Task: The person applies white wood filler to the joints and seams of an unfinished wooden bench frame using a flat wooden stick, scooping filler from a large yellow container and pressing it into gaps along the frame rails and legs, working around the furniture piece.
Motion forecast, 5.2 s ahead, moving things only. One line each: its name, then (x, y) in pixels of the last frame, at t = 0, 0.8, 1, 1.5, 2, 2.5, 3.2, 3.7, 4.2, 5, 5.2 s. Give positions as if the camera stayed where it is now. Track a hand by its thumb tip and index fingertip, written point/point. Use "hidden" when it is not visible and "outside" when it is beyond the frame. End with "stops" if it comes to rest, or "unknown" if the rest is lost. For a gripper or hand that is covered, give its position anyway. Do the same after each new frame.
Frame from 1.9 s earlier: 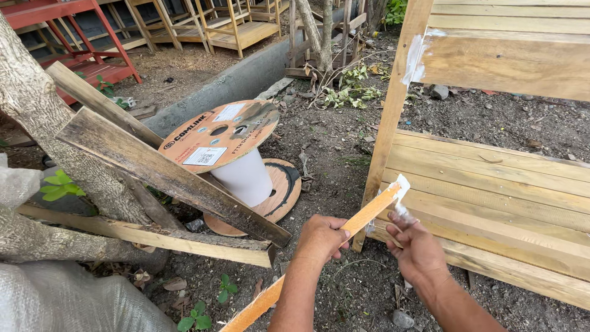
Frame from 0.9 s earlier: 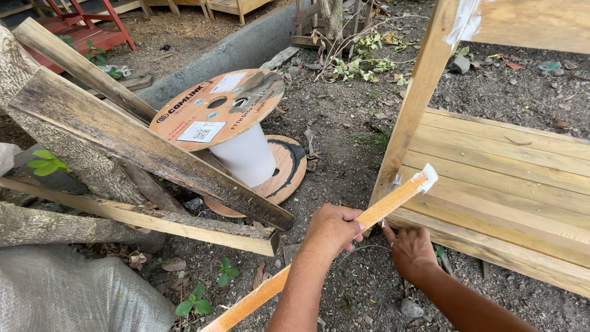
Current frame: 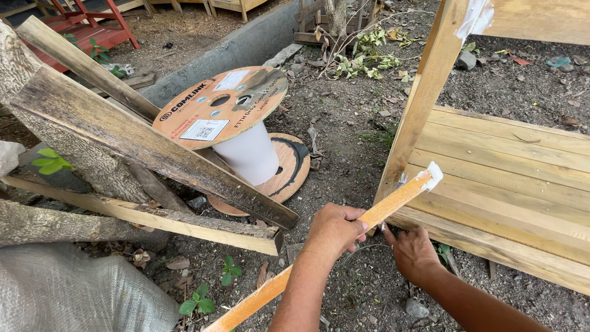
left hand: (363, 226)/(366, 215) (368, 226)/(372, 216) (370, 225)/(374, 216) (371, 228)/(375, 218) (370, 227)/(375, 217) (370, 228)/(373, 218) (373, 228)/(376, 219) (373, 229)/(378, 218) (371, 229)/(375, 218) stops
right hand: (402, 251)/(382, 224) (400, 246)/(385, 221) (401, 248)/(388, 219) (404, 247)/(386, 222) (413, 247)/(392, 217) (406, 246)/(384, 221) (409, 247)/(385, 220) (405, 243)/(391, 224) (406, 245)/(388, 222) (372, 238)/(372, 216) (372, 240)/(370, 219)

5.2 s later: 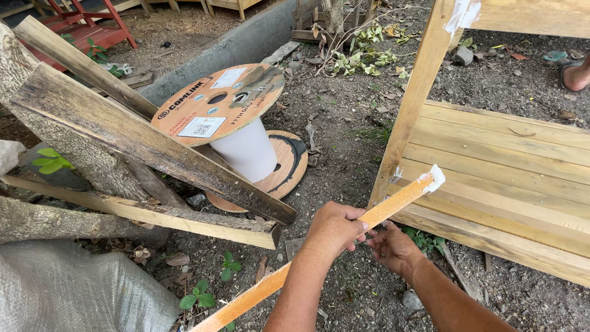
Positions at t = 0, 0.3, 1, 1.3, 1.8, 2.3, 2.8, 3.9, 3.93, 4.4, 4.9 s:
flat orange wooden stick with filler on its tip: (277, 279) (278, 279) (274, 280) (276, 281) (276, 277) (269, 271) (271, 260) (264, 261) (264, 260) (263, 270) (267, 271)
left hand: (364, 225)/(369, 214) (363, 227)/(367, 214) (358, 229)/(362, 217) (359, 230)/(363, 219) (357, 229)/(363, 218) (348, 221)/(353, 212) (346, 217)/(351, 207) (340, 224)/(347, 215) (340, 224)/(347, 215) (343, 231)/(347, 218) (348, 233)/(349, 221)
right hand: (371, 235)/(368, 214) (371, 236)/(369, 216) (360, 237)/(359, 212) (367, 235)/(369, 212) (374, 214)/(369, 207) (414, 218)/(406, 197) (415, 210)/(419, 198) (379, 222)/(371, 224) (378, 223)/(371, 223) (371, 241)/(380, 218) (367, 243)/(379, 219)

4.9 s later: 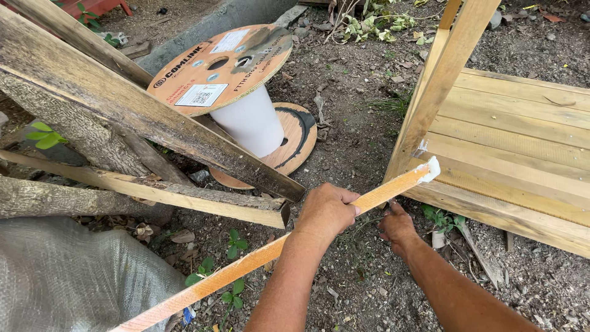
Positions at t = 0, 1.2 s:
right hand: (377, 222)/(390, 197) (363, 186)/(361, 186)

